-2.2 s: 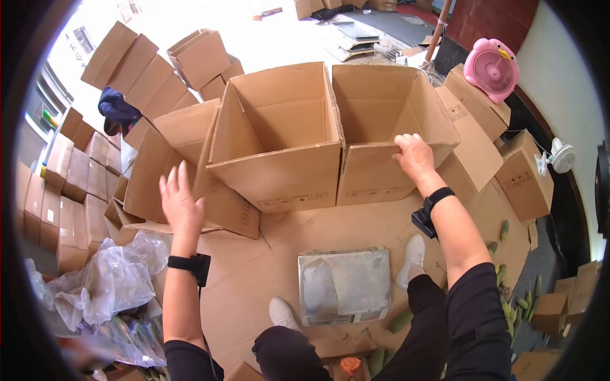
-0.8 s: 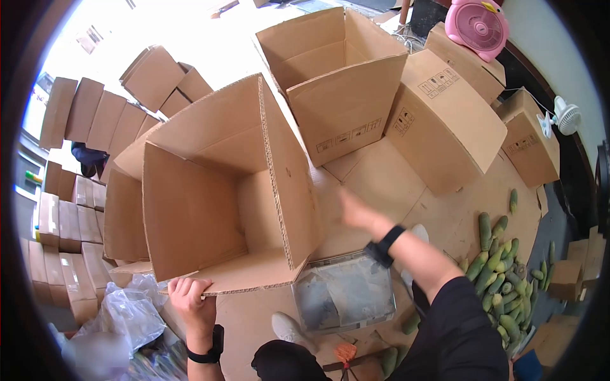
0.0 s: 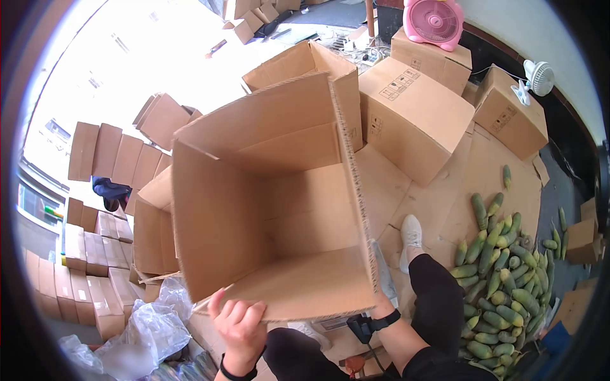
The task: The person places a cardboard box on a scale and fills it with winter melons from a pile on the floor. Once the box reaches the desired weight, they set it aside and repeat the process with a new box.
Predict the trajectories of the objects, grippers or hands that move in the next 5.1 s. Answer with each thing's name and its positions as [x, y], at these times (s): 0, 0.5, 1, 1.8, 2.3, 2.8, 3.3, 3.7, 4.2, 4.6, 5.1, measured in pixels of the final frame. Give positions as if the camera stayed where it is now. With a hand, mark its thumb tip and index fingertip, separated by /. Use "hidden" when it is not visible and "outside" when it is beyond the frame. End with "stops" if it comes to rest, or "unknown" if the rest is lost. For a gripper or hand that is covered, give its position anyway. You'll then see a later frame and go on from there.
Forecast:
open cardboard box: [274, 200] [344, 151] [336, 130] [329, 126] [334, 123] stops
open cardboard box with raised flaps: [154, 229] [154, 229] [154, 229] [154, 229] [179, 226] [197, 242] [244, 339] [311, 352] outside [363, 364] [395, 335]
left hand: [258, 310]/[261, 308] [355, 212]/[351, 210] [343, 170]/[339, 166] [300, 200]/[292, 165] [187, 245]/[181, 241] [150, 271]/[153, 273] outside outside/[397, 374] outside outside outside
right hand: [352, 252]/[360, 235] [383, 210]/[383, 205] [366, 178]/[364, 178] [356, 168]/[352, 167] [352, 194]/[354, 191] [273, 292]/[279, 262] [344, 351]/[350, 323] [408, 349]/[396, 335] [419, 365]/[421, 340] [454, 335]/[456, 312] [491, 303]/[490, 299]

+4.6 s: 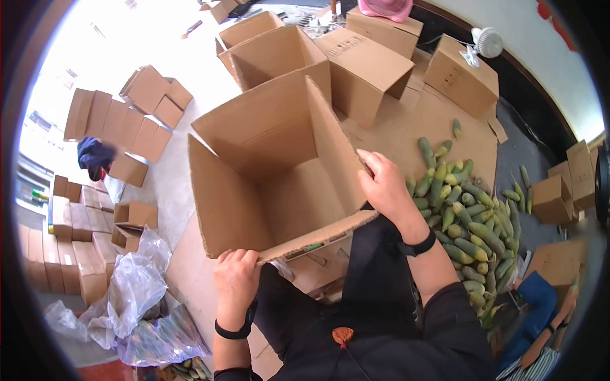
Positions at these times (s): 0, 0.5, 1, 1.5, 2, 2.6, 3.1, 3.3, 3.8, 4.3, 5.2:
open cardboard box with raised flaps: [278, 170] [284, 171] [282, 180] [283, 181] [280, 180] [273, 178] [273, 185] [269, 178] [273, 179] [270, 190] [270, 190]
green winter melon: hidden hidden hidden hidden [444, 263] [438, 260] [350, 161] [275, 226] [287, 209] [297, 194] [297, 194]
green and yellow winter melon: hidden hidden hidden [462, 253] [429, 217] stops
left hand: [260, 262]/[254, 259] [263, 258]/[258, 255] [260, 259]/[258, 256] [261, 260]/[261, 258] [260, 263]/[259, 259] [259, 262]/[259, 256] [259, 274]/[257, 270] [258, 277]/[258, 273] [262, 276]/[257, 264] [228, 247]/[216, 224] [228, 244]/[213, 221]
right hand: [362, 172]/[359, 152] [434, 209]/[432, 207] [400, 276]/[400, 278] [404, 252]/[403, 251] [444, 265]/[448, 256] [436, 273]/[445, 267] [414, 190]/[406, 156] [332, 224]/[325, 217] [334, 234]/[328, 229] [429, 172]/[421, 163] [414, 260]/[421, 254]

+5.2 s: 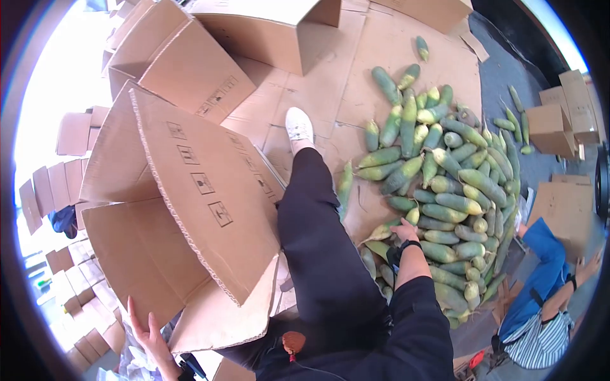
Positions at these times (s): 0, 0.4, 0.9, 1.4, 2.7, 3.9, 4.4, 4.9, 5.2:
small green winter melon: [412, 216] [411, 203] [143, 188] hidden hidden [230, 217] stops
long green winter melon: hidden hidden hidden hidden [449, 294] hidden [180, 283] [238, 240] [238, 240]
right hand: [392, 229]/[402, 218] [401, 213]/[403, 208] [154, 351]/[143, 363] [249, 299]/[245, 288] [430, 280]/[434, 272] unknown

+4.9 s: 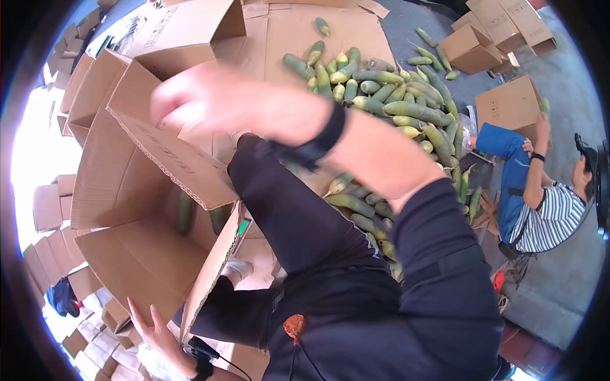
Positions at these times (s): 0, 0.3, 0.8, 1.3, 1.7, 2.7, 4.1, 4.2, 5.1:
green winter melon: hidden hidden [413, 206] [364, 151] [174, 50] [176, 228] stops
long green winter melon: hidden hidden hidden hidden hidden hidden [393, 210] [388, 201] [157, 196]
right hand: [187, 127]/[182, 126] [378, 153]/[379, 151] [393, 204]/[391, 196] [352, 162]/[352, 144] [101, 103]/[92, 32] [120, 181]/[120, 178] [397, 226]/[405, 212] [392, 220]/[400, 210] [137, 235]/[124, 243]

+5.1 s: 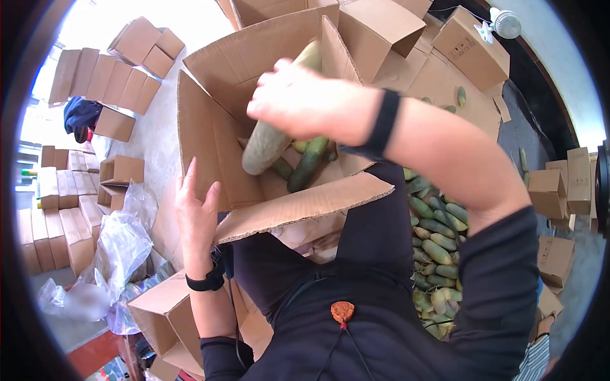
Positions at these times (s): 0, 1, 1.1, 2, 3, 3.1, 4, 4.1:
long green winter melon: [279, 114] [287, 172] stops
green and yellow winter melon: hidden hidden hidden hidden [467, 185] [477, 138] [300, 150] [300, 150]
right hand: [292, 121]/[272, 116] [444, 169]/[443, 161] [440, 200]/[441, 194] [430, 294]/[430, 292] [496, 193]/[491, 188] [520, 153]/[513, 143] [284, 103]/[275, 103] [339, 80]/[324, 76]

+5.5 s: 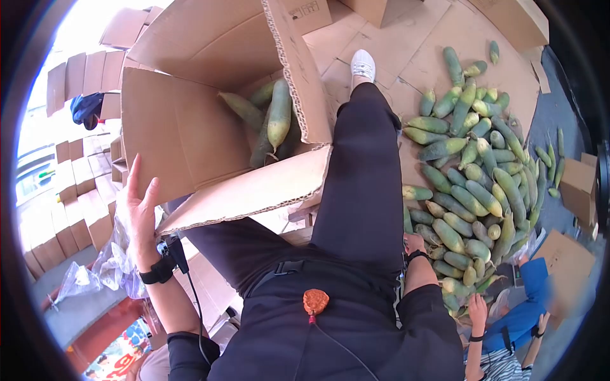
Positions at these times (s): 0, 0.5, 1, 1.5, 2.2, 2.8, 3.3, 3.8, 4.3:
curved green winter melon: hidden hidden [501, 118] [275, 55] [258, 99] stops
green winter melon: hidden hidden hidden hidden hidden hidden hidden [428, 233] [449, 216]
left hand: [155, 179]/[140, 156] [153, 182]/[136, 158] [150, 190]/[128, 166] [147, 196]/[125, 173] [149, 189]/[132, 167] stops
right hand: [401, 234]/[411, 233] [415, 219]/[416, 225] [524, 177]/[523, 175] [144, 103]/[170, 62] [413, 92]/[402, 70] [437, 232]/[437, 232] [436, 231]/[438, 223] [435, 233]/[438, 225] [447, 218]/[457, 203]

